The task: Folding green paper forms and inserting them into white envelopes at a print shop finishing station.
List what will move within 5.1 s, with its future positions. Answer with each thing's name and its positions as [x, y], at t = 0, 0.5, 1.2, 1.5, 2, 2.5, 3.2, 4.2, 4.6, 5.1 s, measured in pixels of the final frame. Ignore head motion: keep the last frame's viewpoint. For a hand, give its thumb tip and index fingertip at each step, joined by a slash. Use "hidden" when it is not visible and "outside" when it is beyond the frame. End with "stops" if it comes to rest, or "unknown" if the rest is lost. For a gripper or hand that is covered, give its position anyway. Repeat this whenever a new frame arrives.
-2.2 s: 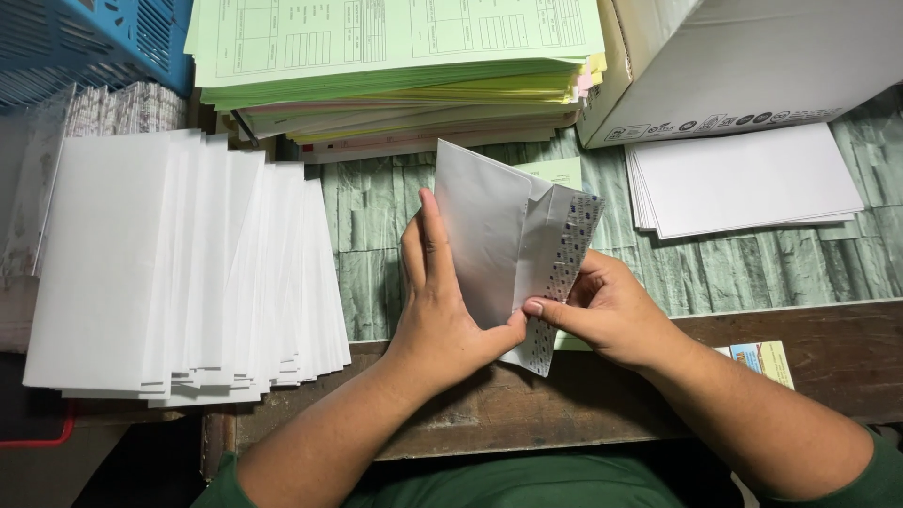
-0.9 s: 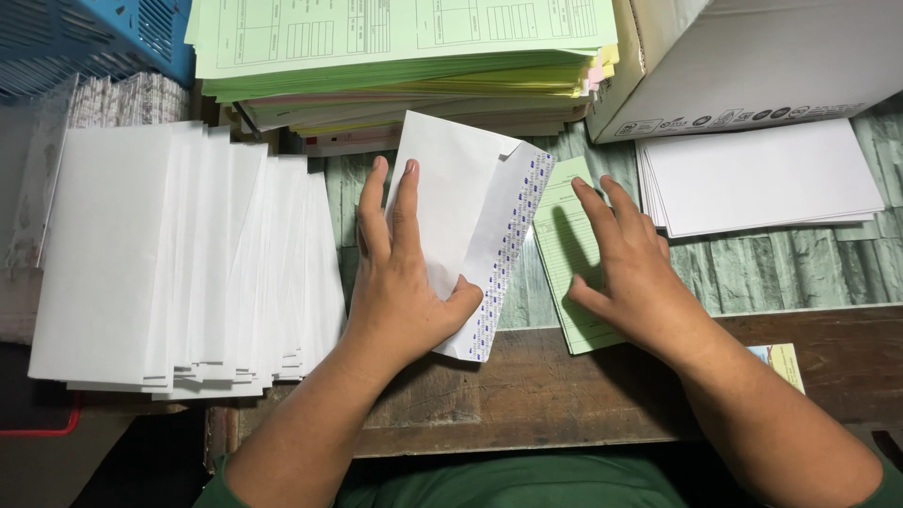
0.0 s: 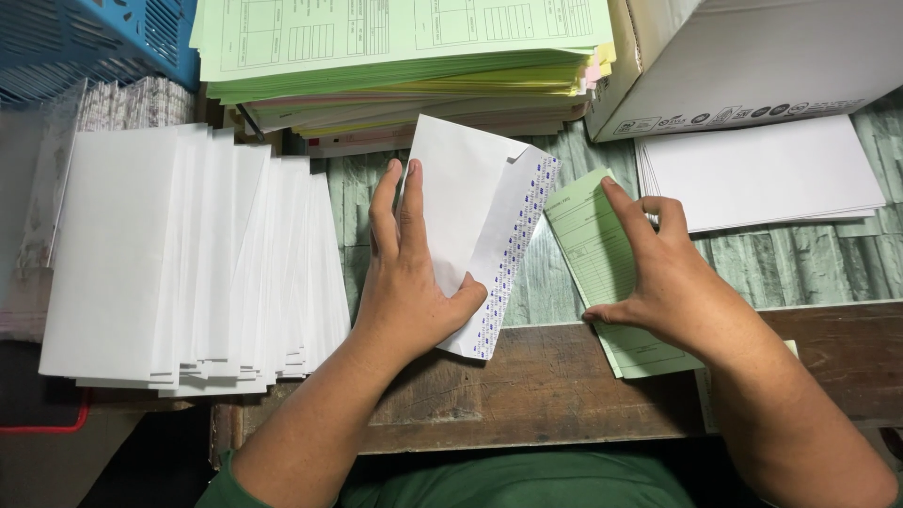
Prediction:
white envelope: [466, 233] [461, 235] [459, 223] [459, 223] [449, 218] [450, 216] [461, 221] [489, 223] [489, 239] [505, 255]
folded green paper form: [621, 275] [675, 196] [605, 207] [613, 203] [602, 207] [595, 210] [566, 234] [570, 235] [552, 236] [550, 304]
left hand: [472, 282]/[413, 163] [481, 270]/[399, 166] [492, 271]/[393, 171] [493, 271]/[397, 171] [485, 266]/[389, 168] [486, 266]/[391, 170] [497, 278]/[407, 178] [494, 264]/[383, 181] [453, 236]/[440, 191] [475, 252]/[472, 207]
right hand: [586, 325]/[609, 184] [665, 228]/[779, 122] [582, 252]/[633, 155] [588, 255]/[579, 207] [584, 262]/[662, 150] [572, 268]/[645, 167] [554, 296]/[577, 194] [554, 292]/[575, 204] [578, 261]/[600, 166] [555, 266]/[563, 234]

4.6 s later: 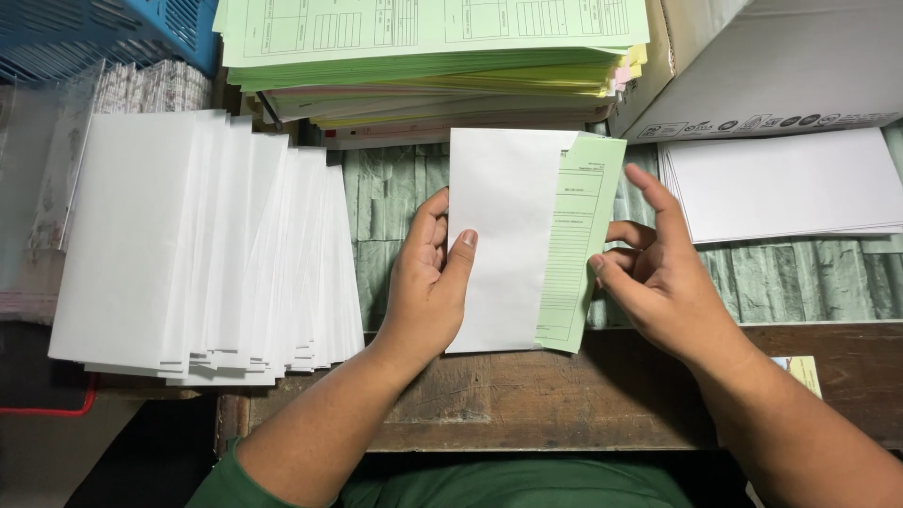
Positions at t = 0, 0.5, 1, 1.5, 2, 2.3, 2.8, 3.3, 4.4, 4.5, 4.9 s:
white envelope: [508, 240] [523, 257] [517, 237] [530, 250] [537, 255] [521, 242] [534, 244] [595, 303] [130, 261] [137, 258] [110, 257]
folded green paper form: [574, 240] [566, 308] [576, 234] hidden hidden hidden hidden hidden hidden hidden hidden
left hand: [472, 236]/[460, 189] [494, 253]/[492, 207] [460, 234]/[471, 208] [496, 248]/[506, 215] [530, 273]/[516, 221] [508, 253]/[483, 212] [522, 258]/[501, 228] [487, 309]/[542, 289] [195, 295]/[90, 249] [203, 297]/[105, 247] [371, 262]/[317, 187]
right hand: [598, 266]/[625, 169] [572, 270]/[581, 238] [589, 254]/[611, 234] [570, 269]/[584, 241] [563, 270]/[554, 272] [615, 233]/[644, 182] [582, 268]/[602, 227] [639, 314]/[618, 297] [644, 295]/[666, 270] [639, 284]/[657, 252] [574, 310]/[546, 276]

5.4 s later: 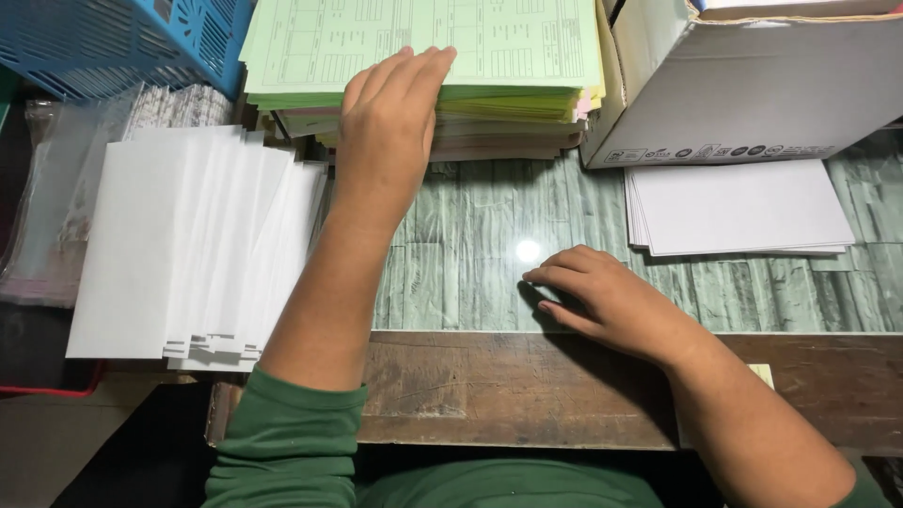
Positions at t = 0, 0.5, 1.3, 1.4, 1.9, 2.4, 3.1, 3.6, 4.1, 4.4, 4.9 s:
green paper form sheet: [423, 31] [426, 21] [485, 276] [500, 285] [498, 276] [472, 259] [469, 260] stops
left hand: [419, 101]/[449, 54] [406, 77]/[446, 34] [475, 239]/[517, 202] [496, 265]/[548, 232] [480, 337]/[489, 285] [496, 332]/[498, 273] [501, 330]/[489, 238] [507, 326]/[483, 224] [508, 328]/[499, 233] stops
right hand: [545, 308]/[525, 280] [547, 305]/[527, 280] [615, 268]/[623, 245] [617, 236]/[625, 206] [607, 234]/[635, 176] [555, 289]/[536, 253] [526, 288]/[523, 234] [520, 293]/[515, 242] stops

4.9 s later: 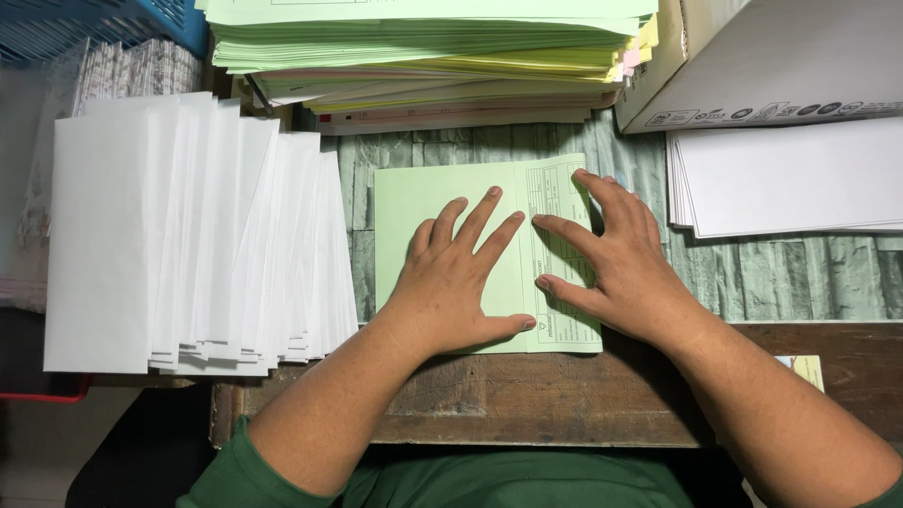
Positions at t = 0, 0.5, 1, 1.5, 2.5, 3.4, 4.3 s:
green paper form sheet: [488, 257] [488, 256] [485, 259] [483, 256] [489, 259] [537, 232] [519, 230]
left hand: [532, 323]/[518, 213] [532, 324]/[519, 214] [533, 326]/[519, 213] [531, 327]/[516, 214] [532, 328]/[520, 213] [362, 335]/[293, 156] [518, 307]/[529, 253]
right hand: [541, 283]/[536, 221] [542, 286]/[540, 210] [553, 252]/[566, 176] [590, 412]/[579, 310] [553, 258]/[566, 172] [637, 263]/[648, 269] [584, 246]/[630, 189]

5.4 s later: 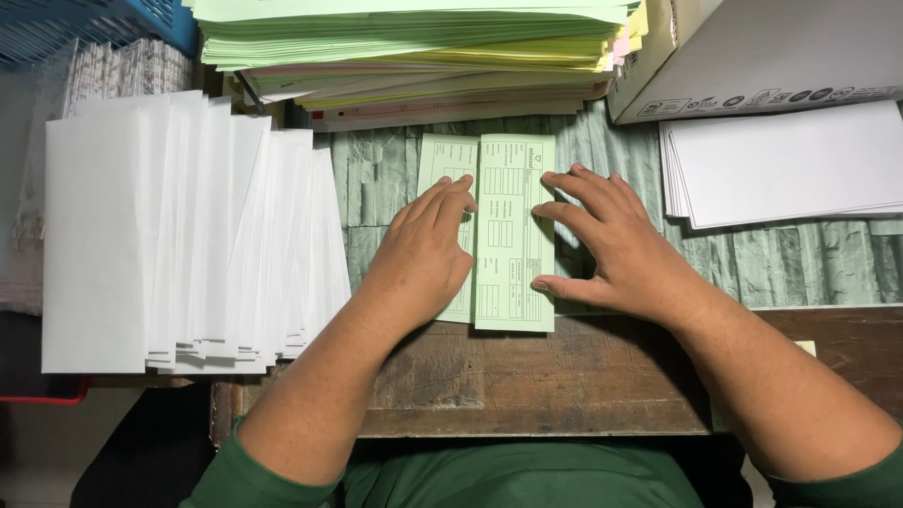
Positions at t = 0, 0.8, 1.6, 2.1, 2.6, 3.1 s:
green paper form sheet: [490, 231] [487, 233] [490, 251] stops
left hand: [447, 253]/[471, 213] [481, 271]/[483, 201] [501, 311]/[491, 206] [499, 311]/[491, 209] [499, 315]/[486, 210] [505, 316]/[489, 205]
right hand: [531, 285]/[534, 212] [532, 287]/[534, 202] [540, 306]/[537, 218] [539, 308]/[537, 218] [534, 273]/[536, 192] [564, 342]/[543, 263]

